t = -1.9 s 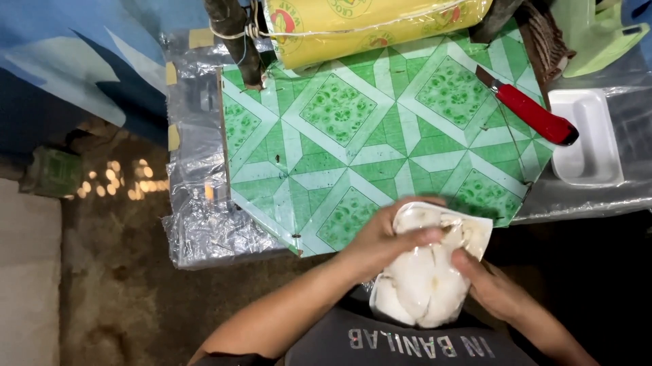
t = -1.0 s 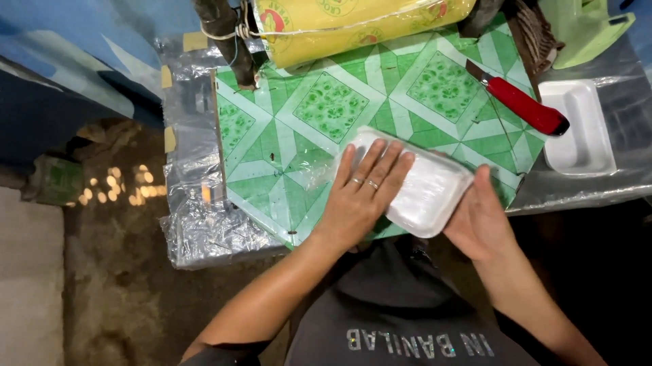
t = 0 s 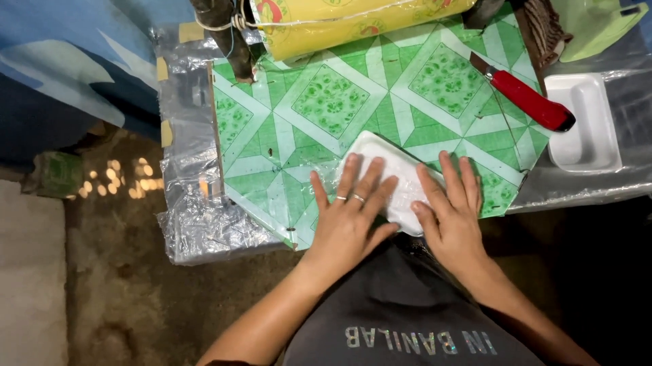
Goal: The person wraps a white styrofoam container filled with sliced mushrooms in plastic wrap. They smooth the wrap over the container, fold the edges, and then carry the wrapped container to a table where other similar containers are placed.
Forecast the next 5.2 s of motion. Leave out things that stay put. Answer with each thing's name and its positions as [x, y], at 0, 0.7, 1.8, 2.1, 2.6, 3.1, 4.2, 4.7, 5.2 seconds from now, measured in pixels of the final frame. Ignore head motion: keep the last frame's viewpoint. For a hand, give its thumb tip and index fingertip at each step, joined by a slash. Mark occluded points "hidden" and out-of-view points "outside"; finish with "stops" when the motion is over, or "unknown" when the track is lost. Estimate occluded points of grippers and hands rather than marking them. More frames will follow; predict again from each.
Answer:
plastic-wrapped white foam tray of mushrooms: [393, 184] [415, 151] [413, 214] [416, 235] [408, 245] [427, 236] [434, 267] [424, 259] [431, 257]
left hand: [398, 227]/[394, 179] [281, 138]/[274, 107] [391, 190]/[396, 176] [404, 208]/[396, 182] [417, 209]/[413, 188] [381, 167]/[406, 169] [390, 157]/[403, 140] [462, 79]/[470, 77] [389, 29]/[387, 41]
right hand: [417, 203]/[420, 167] [414, 191]/[431, 146] [475, 178]/[428, 158] [439, 190]/[419, 193] [430, 204]/[416, 203] [456, 164]/[415, 169] [436, 282]/[425, 205] [425, 256]/[425, 196] [434, 244]/[445, 169]

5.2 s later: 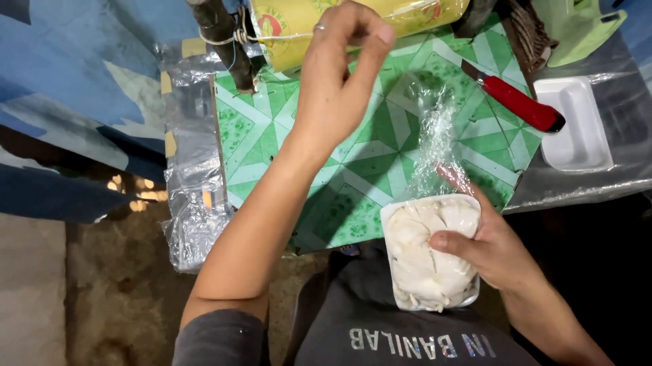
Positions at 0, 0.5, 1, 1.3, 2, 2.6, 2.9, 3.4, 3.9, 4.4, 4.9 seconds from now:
plastic-wrapped white foam tray of mushrooms: [432, 253] [433, 254] [431, 234] [427, 245] [441, 216] [406, 245] [404, 250] [415, 255] [419, 256] [412, 254] [412, 260]
left hand: [383, 32]/[383, 44] [447, 105]/[427, 115] [404, 22]/[389, 48] [408, 23]/[421, 12] [412, 86]/[365, 115] [491, 86]/[446, 89] [523, 64]/[507, 78] [433, 190]/[400, 209] [437, 210]/[441, 199] [426, 223]/[411, 239] [436, 165]/[440, 165]
right hand: [434, 240]/[443, 168] [432, 243]/[443, 169] [435, 217]/[446, 163] [441, 228]/[439, 167] [428, 218]/[457, 156] [411, 234]/[400, 181] [413, 239]/[407, 194] [429, 250]/[432, 207] [470, 202]/[466, 200] [450, 204]/[449, 191] [474, 202]/[463, 207]

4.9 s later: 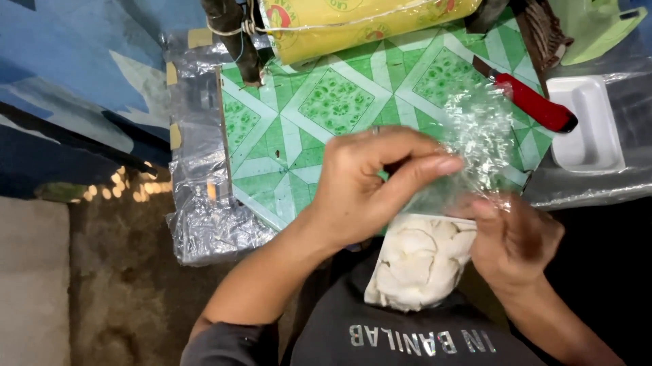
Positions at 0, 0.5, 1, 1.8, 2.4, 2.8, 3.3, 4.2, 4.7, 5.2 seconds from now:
plastic-wrapped white foam tray of mushrooms: [420, 261] [433, 270] [432, 267] [425, 257] [422, 258] [425, 265] [431, 270] [440, 282] [431, 269] [424, 259]
left hand: [450, 166]/[454, 166] [459, 199]/[429, 213] [460, 210]/[462, 207] [439, 174]/[427, 194] [422, 83]/[427, 115] [433, 98]/[444, 119] [412, 140]/[419, 148] [461, 180]/[459, 203] [435, 175]/[431, 132] [415, 182]/[415, 208]
right hand: [485, 204]/[472, 209] [497, 211]/[473, 210] [488, 189]/[477, 190] [527, 202]/[503, 161] [428, 215]/[424, 206] [434, 228]/[429, 207] [443, 228]/[441, 190] [490, 198]/[478, 204] [472, 184]/[482, 160] [461, 205]/[446, 214]

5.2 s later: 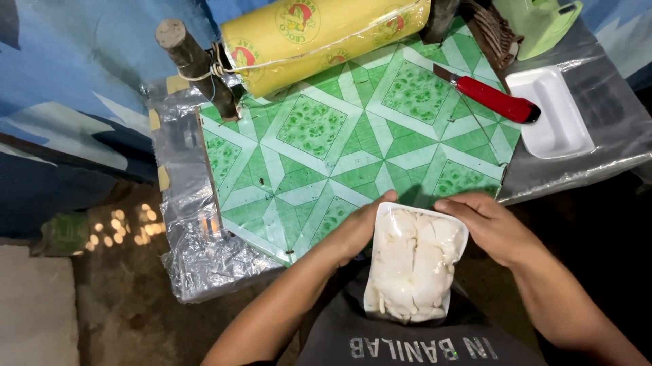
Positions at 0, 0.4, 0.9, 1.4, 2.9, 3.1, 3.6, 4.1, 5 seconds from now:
plastic-wrapped white foam tray of mushrooms: [414, 263] [414, 264] [426, 243] [401, 194] [404, 194] [404, 193] [406, 173] [402, 178] [399, 160]
left hand: [391, 190]/[398, 214] [415, 251]/[416, 255] [397, 280]/[396, 269] [381, 230]/[380, 196] [392, 194]/[363, 163] [391, 194]/[364, 163] [360, 169]/[360, 156] [342, 162]/[361, 179] [337, 146]/[361, 145]
right hand: [441, 205]/[429, 216] [431, 246]/[430, 243] [466, 230]/[449, 204] [466, 176]/[438, 161] [438, 204]/[437, 170] [448, 229]/[458, 196] [441, 144]/[438, 150] [461, 141]/[440, 153] [498, 148]/[456, 136]

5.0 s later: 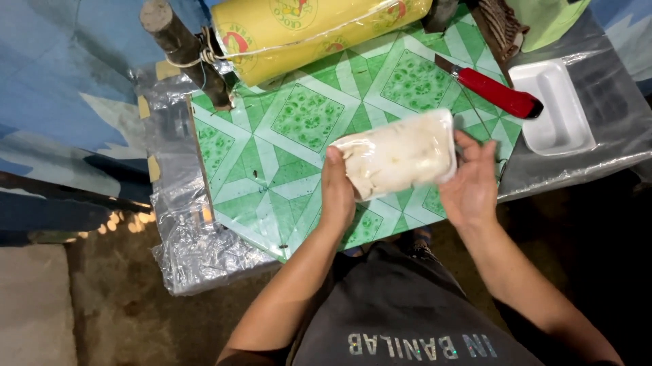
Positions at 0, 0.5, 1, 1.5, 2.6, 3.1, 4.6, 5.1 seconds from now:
plastic-wrapped white foam tray of mushrooms: [395, 156] [409, 196] [402, 201] [402, 204] [405, 222] [412, 218] [409, 173] [508, 230]
left hand: [332, 141]/[357, 139] [402, 164]/[387, 155] [371, 157]/[395, 167] [381, 173]/[393, 171] [395, 178]/[399, 184] [413, 185]/[408, 179] [350, 153]/[376, 140] [352, 146]/[384, 151]
right hand: [498, 145]/[455, 131] [437, 164]/[437, 131] [472, 171]/[463, 146] [452, 159]/[448, 160] [433, 162]/[428, 159] [446, 153]/[416, 158] [473, 156]/[429, 143] [587, 248]/[529, 220]

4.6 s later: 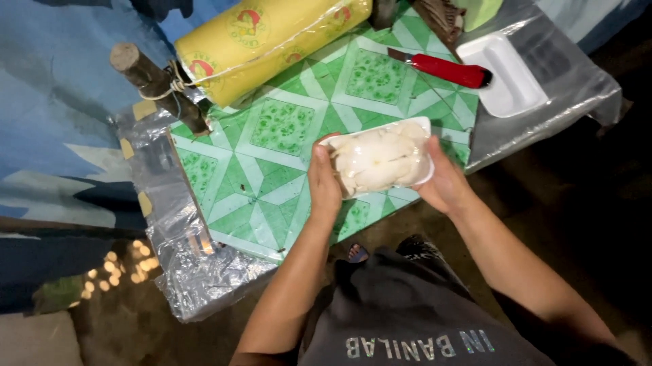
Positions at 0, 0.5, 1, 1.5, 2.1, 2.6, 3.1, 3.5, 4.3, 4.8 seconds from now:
plastic-wrapped white foam tray of mushrooms: [378, 157] [481, 192] outside outside outside outside outside outside outside outside
left hand: [319, 147]/[342, 133] [322, 143]/[354, 143] [342, 140]/[354, 147] [576, 254]/[567, 250] outside outside outside outside outside outside
right hand: [431, 129]/[391, 127] [552, 191]/[499, 179] outside outside outside outside outside outside outside outside

